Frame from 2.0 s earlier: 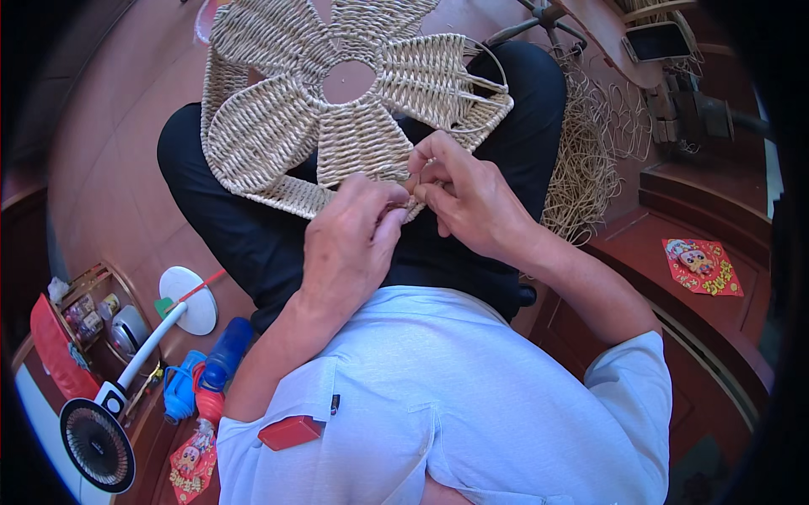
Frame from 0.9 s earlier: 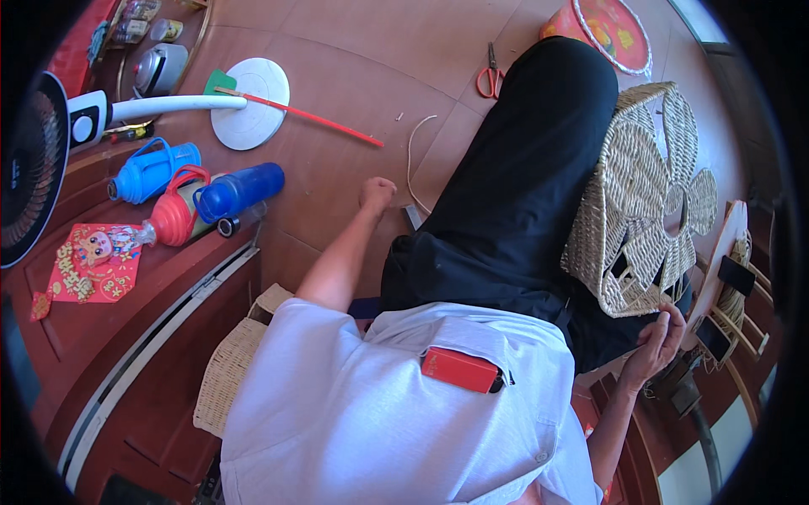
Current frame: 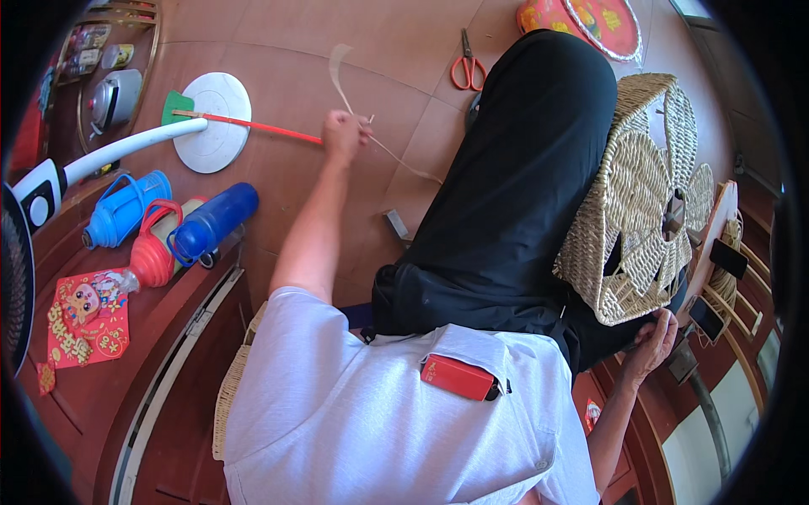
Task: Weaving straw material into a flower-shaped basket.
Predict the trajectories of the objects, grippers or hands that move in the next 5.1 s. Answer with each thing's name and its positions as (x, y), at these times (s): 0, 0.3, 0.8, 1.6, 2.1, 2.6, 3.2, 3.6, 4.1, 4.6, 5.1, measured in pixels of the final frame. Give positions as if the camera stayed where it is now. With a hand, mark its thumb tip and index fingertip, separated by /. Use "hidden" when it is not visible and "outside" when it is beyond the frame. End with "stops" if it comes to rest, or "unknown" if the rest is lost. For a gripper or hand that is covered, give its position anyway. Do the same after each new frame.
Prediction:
short straw strand: (368, 134) (298, 73) (292, 3) hidden outside hidden hidden hidden hidden hidden hidden
long straw strand: hidden hidden hidden hidden hidden hidden hidden hidden (680, 351) (641, 308) (604, 278)
left hand: (358, 115)/(355, 118) (270, 54)/(270, 56) outside unknown
right hand: (670, 313)/(658, 312) (664, 306)/(654, 304) (655, 304)/(648, 300) (645, 322)/(636, 317) (639, 319)/(632, 312) (574, 298)/(567, 297) (576, 276)/(577, 275) (591, 252)/(591, 253) (666, 360)/(669, 352) (640, 336)/(644, 335) (631, 344)/(635, 341)

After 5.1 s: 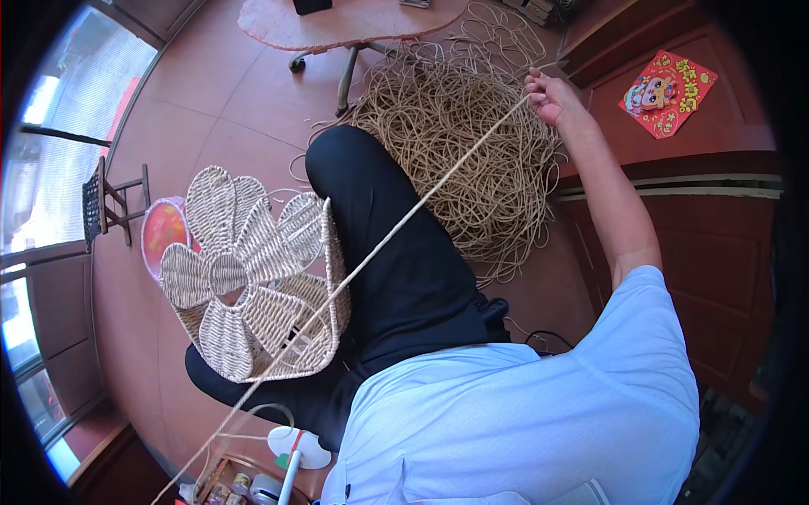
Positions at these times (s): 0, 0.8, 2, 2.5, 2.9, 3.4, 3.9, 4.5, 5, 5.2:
long straw strand: (360, 268) (327, 391) (274, 386) (253, 426) (259, 424) (321, 359) (303, 366) (296, 415) stops
left hand: outside (340, 403)/(349, 380) (275, 397)/(272, 388) (281, 381)/(275, 375) (300, 372)/(293, 367) (322, 367)/(326, 338) (302, 373)/(290, 357) (333, 330)/(326, 329) (336, 320)/(333, 324) (341, 321)/(335, 328)
right hand: (531, 75)/(527, 68) (326, 341)/(326, 354) (368, 324)/(366, 325) (331, 323)/(318, 322) (319, 337)/(301, 334) (322, 334)/(312, 330) (319, 336)/(312, 333) (338, 304)/(336, 295) (338, 307)/(310, 283) (345, 306)/(317, 283)

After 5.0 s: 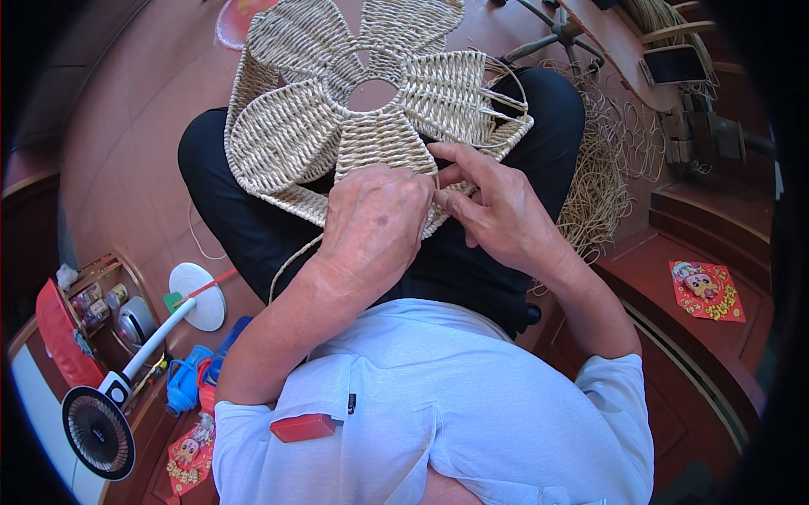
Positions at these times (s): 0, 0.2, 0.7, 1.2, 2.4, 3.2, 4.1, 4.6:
long straw strand: (289, 261) (291, 262) (283, 266) (398, 182) (407, 189) (284, 275) (395, 206) (388, 208)
left hand: (424, 200)/(415, 201) (428, 205)/(414, 206) (420, 189)/(419, 184) (371, 213)/(375, 201) (390, 194)/(379, 190) (390, 194)/(374, 204) (382, 203)/(372, 211) (377, 209)/(375, 212)
right hand: (445, 191)/(434, 147) (450, 196)/(433, 153) (450, 199)/(430, 154) (454, 195)/(434, 157) (434, 204)/(428, 180) (422, 201)/(430, 195) (414, 206)/(427, 208) (416, 206)/(424, 211)

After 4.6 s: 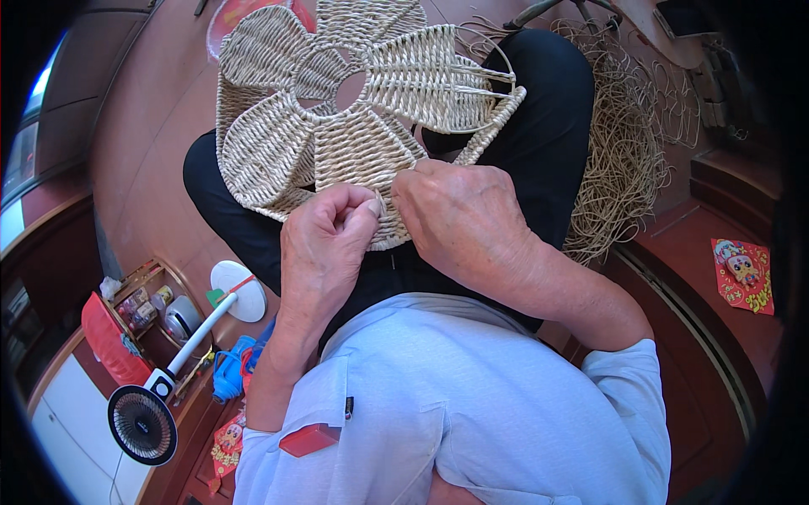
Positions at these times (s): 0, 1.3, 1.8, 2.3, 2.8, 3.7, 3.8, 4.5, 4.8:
long straw strand: (382, 205) (295, 273) (295, 275) (291, 271) (293, 271) (285, 263) (285, 263) (277, 248) (271, 236)
left hand: (371, 207)/(372, 209) (385, 197)/(393, 198) (386, 196)/(391, 202) (385, 201)/(384, 202) (385, 197)/(384, 198) (380, 206)/(376, 195) (380, 207)/(376, 196) (390, 211)/(384, 204) (391, 211)/(385, 204)

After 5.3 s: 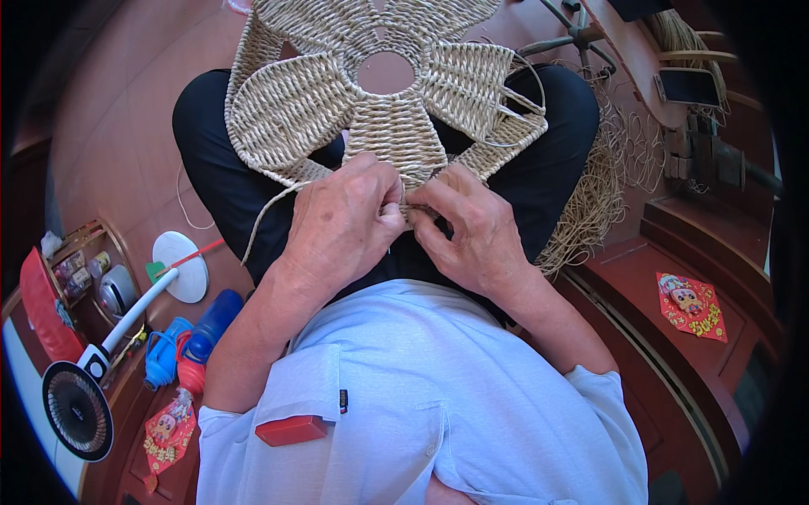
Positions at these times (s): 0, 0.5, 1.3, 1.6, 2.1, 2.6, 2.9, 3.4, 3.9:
long straw strand: (264, 210) (333, 179) (345, 200) (344, 201) (340, 205) (312, 180) (247, 189) (248, 201) (245, 198)
left hand: (386, 205)/(383, 196) (317, 197)/(318, 170) (315, 211)/(317, 208) (313, 213)/(315, 213) (315, 209)/(315, 208) (269, 164)/(268, 148) (319, 202)/(332, 157) (330, 209)/(344, 150) (333, 204)/(335, 141)
right hand: (424, 215)/(423, 201) (468, 204)/(467, 182) (432, 204)/(432, 196) (399, 205)/(403, 193) (362, 214)/(381, 205) (361, 199)/(376, 197) (360, 198)/(376, 197) (381, 200)/(366, 181) (378, 195)/(382, 187)

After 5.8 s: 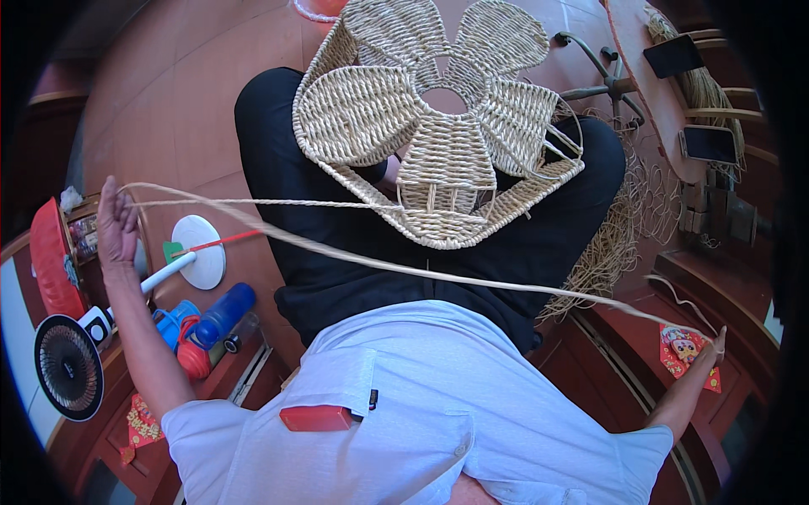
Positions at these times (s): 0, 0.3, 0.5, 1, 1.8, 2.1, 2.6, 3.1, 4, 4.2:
long straw strand: (259, 226) (207, 207) (177, 203) (129, 237) (270, 215) (287, 195) (288, 204) (290, 204) (305, 189) (304, 194)
left hand: (110, 179)/(115, 183) (80, 184)/(83, 187) (90, 182)/(90, 194) (16, 231)/(24, 228) (367, 209)/(381, 165) (375, 207)/(392, 158) (374, 207)/(393, 161) (415, 211)/(416, 203) (437, 231)/(440, 211) (434, 232)/(437, 215)
right hand: (722, 303)/(724, 300) (693, 227)/(697, 206) (482, 213)/(491, 202) (398, 207)/(407, 198) (390, 212)/(403, 204) (423, 205)/(421, 187) (419, 218)/(398, 186) (491, 222)/(500, 209) (469, 202)/(478, 197) (463, 202)/(472, 192)

